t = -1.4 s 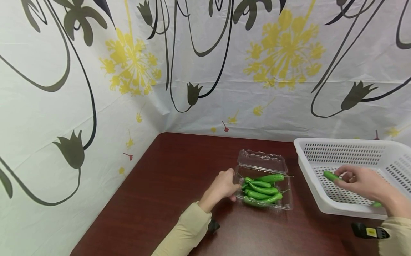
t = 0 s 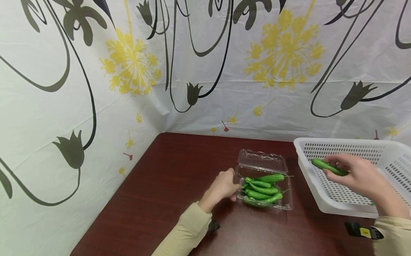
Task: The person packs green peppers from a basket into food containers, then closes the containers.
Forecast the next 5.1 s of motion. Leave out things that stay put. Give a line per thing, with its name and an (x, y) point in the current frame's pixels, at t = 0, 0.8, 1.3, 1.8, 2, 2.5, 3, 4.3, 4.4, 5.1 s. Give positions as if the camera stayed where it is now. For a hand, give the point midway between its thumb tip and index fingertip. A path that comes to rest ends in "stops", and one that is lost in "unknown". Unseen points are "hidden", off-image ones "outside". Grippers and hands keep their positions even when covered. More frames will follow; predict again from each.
green pepper: (328, 167) (317, 167) (310, 166) (303, 168) (300, 169) (292, 170) (285, 172) (267, 183) (266, 183) (261, 189)
right hand: (328, 169) (317, 169) (310, 169) (303, 170) (300, 171) (291, 173) (285, 173) (266, 183) (265, 184) (262, 191)

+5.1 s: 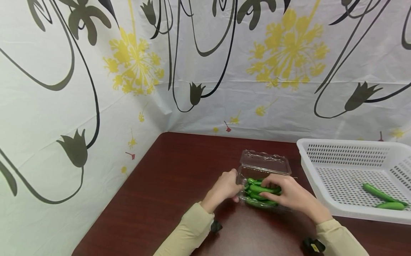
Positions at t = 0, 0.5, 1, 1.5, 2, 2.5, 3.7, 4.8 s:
right hand: (265, 192) (263, 196) (263, 198) (264, 198) (268, 191) (277, 181) (308, 168) (338, 161)

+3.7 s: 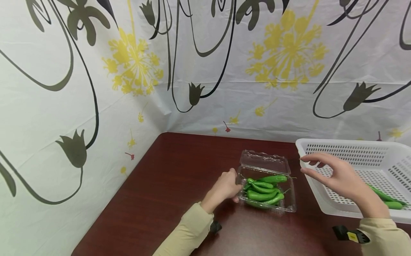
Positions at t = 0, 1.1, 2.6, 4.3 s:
right hand: (307, 168) (337, 160) (375, 159) unknown

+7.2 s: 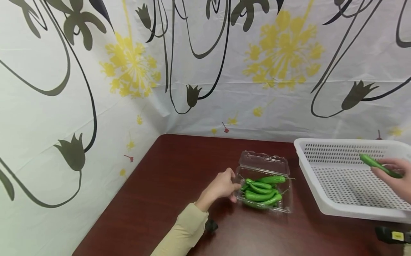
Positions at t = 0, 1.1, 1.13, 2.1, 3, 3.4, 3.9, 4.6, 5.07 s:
pair of green peppers: (380, 167) (352, 158) (351, 158) (329, 159) (311, 164) (302, 167) (294, 171) (283, 176) (278, 180)
right hand: (379, 166) (349, 158) (348, 158) (326, 161) (310, 168) (302, 171) (294, 174) (285, 178) (279, 182)

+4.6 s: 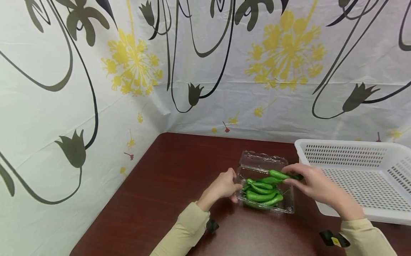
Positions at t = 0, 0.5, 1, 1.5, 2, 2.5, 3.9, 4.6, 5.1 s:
pair of green peppers: (285, 176) (279, 181) (272, 185) (266, 189) (264, 191) stops
right hand: (287, 179) (281, 183) (274, 186) (270, 190) (268, 194) (266, 193) (266, 191) (269, 185) (284, 180)

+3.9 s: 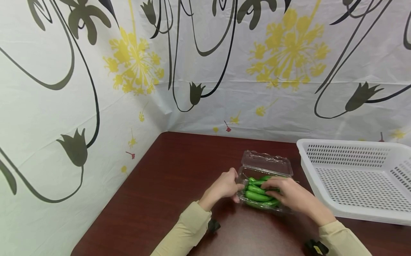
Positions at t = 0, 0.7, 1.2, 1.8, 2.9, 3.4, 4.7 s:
right hand: (268, 191) (270, 185) (286, 179) (299, 177) (317, 177) (330, 178) (353, 186)

